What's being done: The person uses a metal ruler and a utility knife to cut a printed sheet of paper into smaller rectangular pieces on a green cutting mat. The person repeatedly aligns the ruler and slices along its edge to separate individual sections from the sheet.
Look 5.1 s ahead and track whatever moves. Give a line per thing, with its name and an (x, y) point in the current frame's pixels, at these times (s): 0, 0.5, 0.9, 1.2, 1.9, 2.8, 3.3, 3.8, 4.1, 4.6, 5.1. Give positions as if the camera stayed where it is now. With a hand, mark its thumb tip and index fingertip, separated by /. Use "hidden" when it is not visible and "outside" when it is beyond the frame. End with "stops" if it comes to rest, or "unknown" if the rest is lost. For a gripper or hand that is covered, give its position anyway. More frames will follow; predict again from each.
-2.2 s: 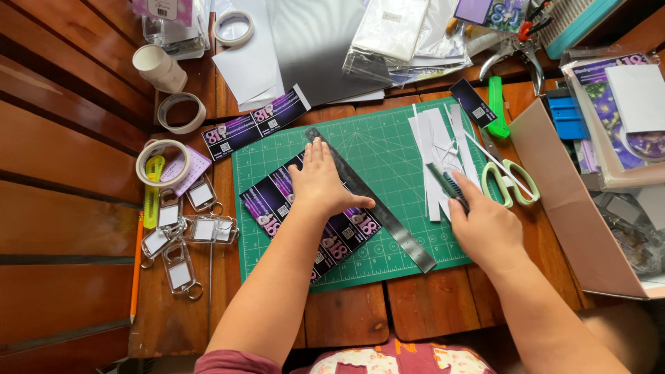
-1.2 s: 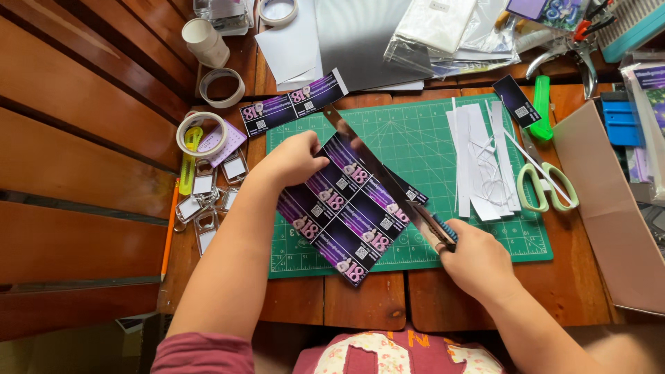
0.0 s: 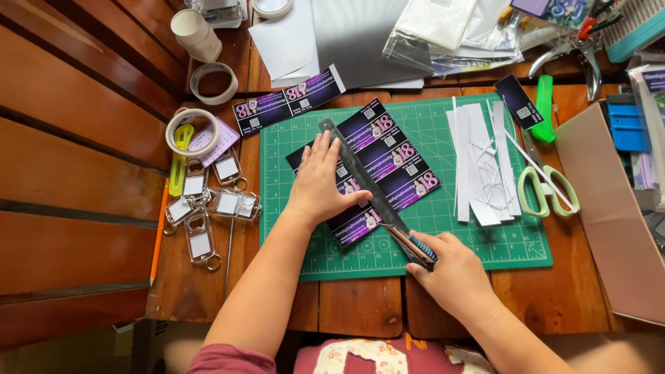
metal ruler: (374, 193) (372, 199) (372, 195) (371, 195) (370, 194) (369, 195) (369, 195) (370, 195) (370, 195) (373, 201) (380, 210)
blue and black utility knife: (414, 247) (418, 260) (415, 259) (412, 259) (412, 259) (410, 259) (410, 259) (409, 259) (411, 258) (418, 241) (345, 136)
left hand: (373, 197)/(336, 139) (369, 201)/(331, 142) (370, 201)/(330, 140) (370, 201)/(330, 141) (371, 200)/(331, 139) (371, 199)/(332, 139) (371, 200)/(331, 140) (372, 200)/(332, 139) (372, 200)/(332, 140) (374, 203)/(330, 138) (377, 211)/(330, 141)
right hand: (410, 267)/(412, 234) (414, 278)/(413, 243) (411, 277)/(411, 243) (410, 277)/(410, 243) (410, 278)/(410, 244) (409, 277)/(409, 246) (409, 276)/(409, 245) (409, 277)/(408, 245) (410, 277)/(409, 244) (409, 261)/(409, 225) (351, 150)/(347, 125)

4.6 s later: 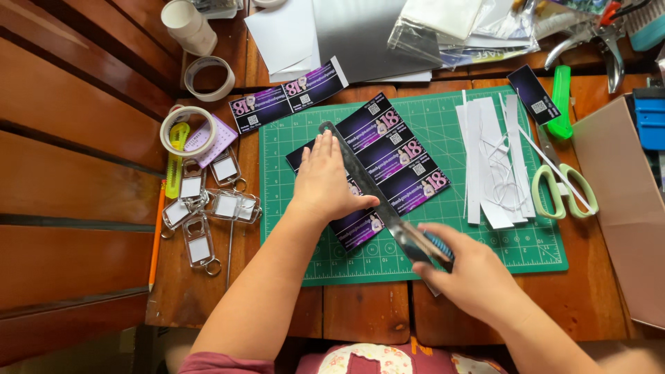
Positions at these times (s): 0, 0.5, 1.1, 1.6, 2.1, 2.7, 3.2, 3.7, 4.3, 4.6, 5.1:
metal ruler: (378, 202) (386, 212) (385, 215) (385, 217) (378, 201) stops
blue and black utility knife: (426, 245) (349, 134) (343, 139) (355, 164) (393, 213) (422, 258) (438, 269) (431, 281) stops
right hand: (417, 267)/(417, 228) (355, 148)/(351, 122) (352, 152)/(343, 128) (369, 175)/(357, 146) (409, 227)/(393, 194) (434, 270)/(423, 235) (425, 292)/(452, 290) (430, 292)/(440, 286) stops

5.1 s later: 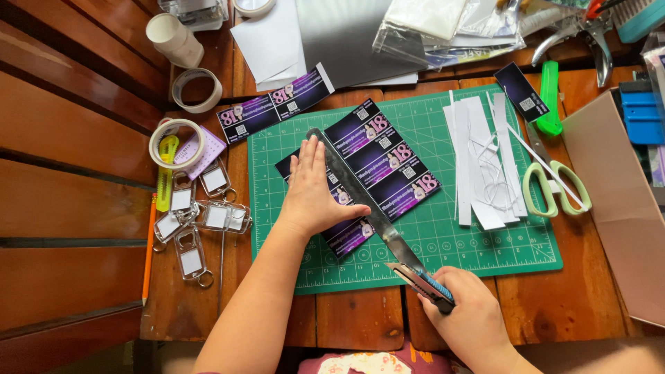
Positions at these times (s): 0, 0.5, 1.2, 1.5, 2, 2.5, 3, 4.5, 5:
metal ruler: (369, 205) (366, 207) (366, 206) (366, 206) (371, 211) (374, 218) (375, 220) (368, 207) (372, 212)
blue and black utility knife: (425, 287) (425, 289) (425, 289) (426, 289) (401, 169) (334, 141) (332, 146) (413, 261) (452, 263)
purple and black printed sheet: (359, 178) (358, 177) (358, 177) (359, 177) (359, 177) (358, 179) (358, 178) (358, 176) (382, 159)
right hand: (425, 297)/(432, 289) (422, 297)/(432, 289) (423, 298)/(433, 290) (424, 297)/(432, 291) (388, 190)/(403, 185) (341, 158)/(337, 130) (341, 163)/(335, 134) (426, 278)/(413, 240) (459, 280)/(450, 253)

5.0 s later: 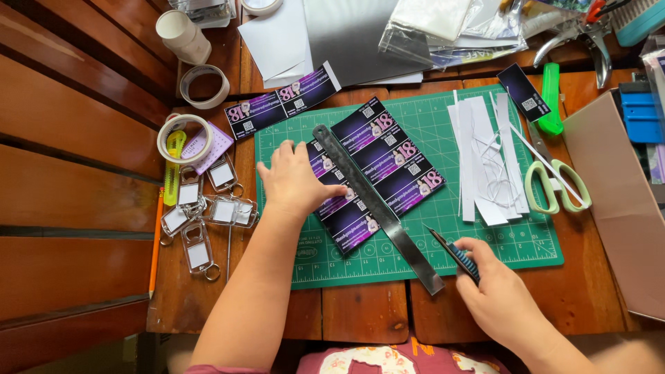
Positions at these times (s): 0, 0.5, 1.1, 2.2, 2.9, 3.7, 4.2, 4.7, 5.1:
metal ruler: (378, 208) (367, 201) (366, 217) (367, 224) stops
blue and black utility knife: (457, 258) (425, 276) (431, 283) (469, 250) (452, 172) (629, 181) (494, 212) (507, 224) (472, 249)
purple and black printed strip: (335, 203) (320, 187) (280, 147) (278, 158) stops
thin white paper sliver: hidden hidden hidden hidden (430, 199) hidden hidden (496, 246) (480, 236)
left hand: (349, 190)/(301, 145) (289, 159)/(284, 156) (245, 134)/(232, 112) (396, 203)/(398, 205) (424, 190)/(411, 189) (369, 145)/(338, 106) (354, 133)/(348, 97) (422, 228)/(432, 199) (420, 196)/(427, 170)
right hand: (464, 275)/(455, 249) (422, 283)/(431, 268) (424, 293)/(436, 279) (452, 259)/(458, 257) (428, 194)/(432, 187) (583, 179)/(593, 179) (471, 228)/(470, 228) (480, 235)/(484, 240) (453, 266)/(457, 250)

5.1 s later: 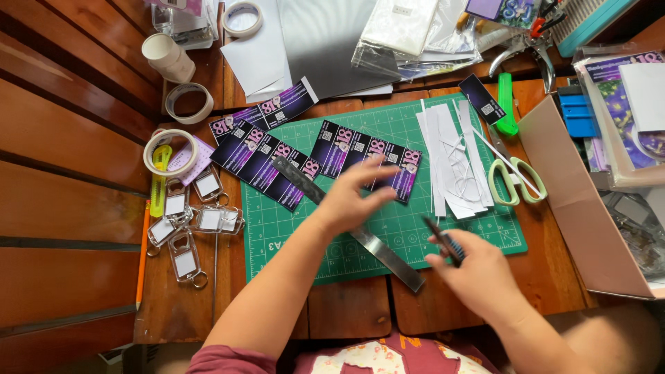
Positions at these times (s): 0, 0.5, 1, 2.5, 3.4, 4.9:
metal ruler: (347, 222) (345, 218) (383, 215) (562, 71) (635, 84) (386, 203)
blue and black utility knife: (446, 242) (404, 262) (450, 260) (551, 136) (623, 160) (446, 264)
purple and black printed sheet: (365, 159) (365, 159) (365, 159) (325, 183) (320, 187) (337, 182)
purple and black printed strip: (264, 166) (269, 166) (269, 150) (247, 143) stops
thin white paper sliver: (431, 210) (416, 201) (416, 201) (416, 201) (411, 145) (413, 163)
left hand: (394, 194)/(400, 170) (272, 153)/(228, 126) (234, 123)/(226, 122) (345, 155)/(328, 143) (464, 130)/(468, 133) (344, 182)/(331, 160)
right hand: (430, 259)/(433, 244) (411, 282)/(408, 255) (453, 290)/(446, 278) (508, 174)/(516, 149) (554, 198)/(573, 165) (432, 281)/(435, 248)

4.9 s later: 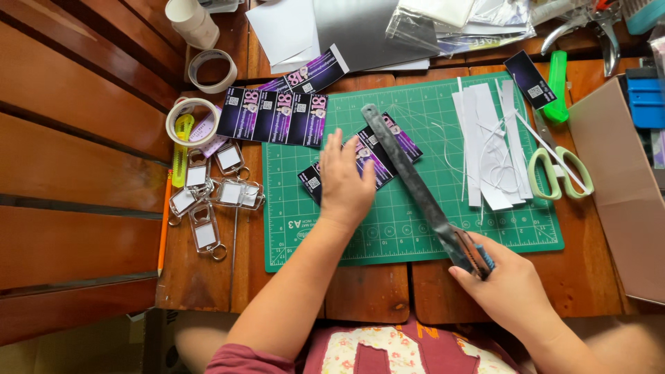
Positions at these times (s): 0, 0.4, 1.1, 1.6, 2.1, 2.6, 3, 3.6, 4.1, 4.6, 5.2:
metal ruler: (416, 187) (401, 202) (399, 199) (398, 198) (396, 198) stops
blue and black utility knife: (473, 255) (456, 256) (450, 264) (453, 262) (447, 259) (442, 266) stops
left hand: (369, 162)/(357, 138) (380, 179)/(359, 144) (382, 191)/(362, 143) (371, 198)/(359, 149) (373, 182)/(361, 141) stops
right hand: (456, 271)/(461, 238) (452, 277)/(444, 243) (447, 281)/(439, 241) (449, 280)/(441, 240) (444, 277)/(436, 238) (439, 284)/(431, 243) stops

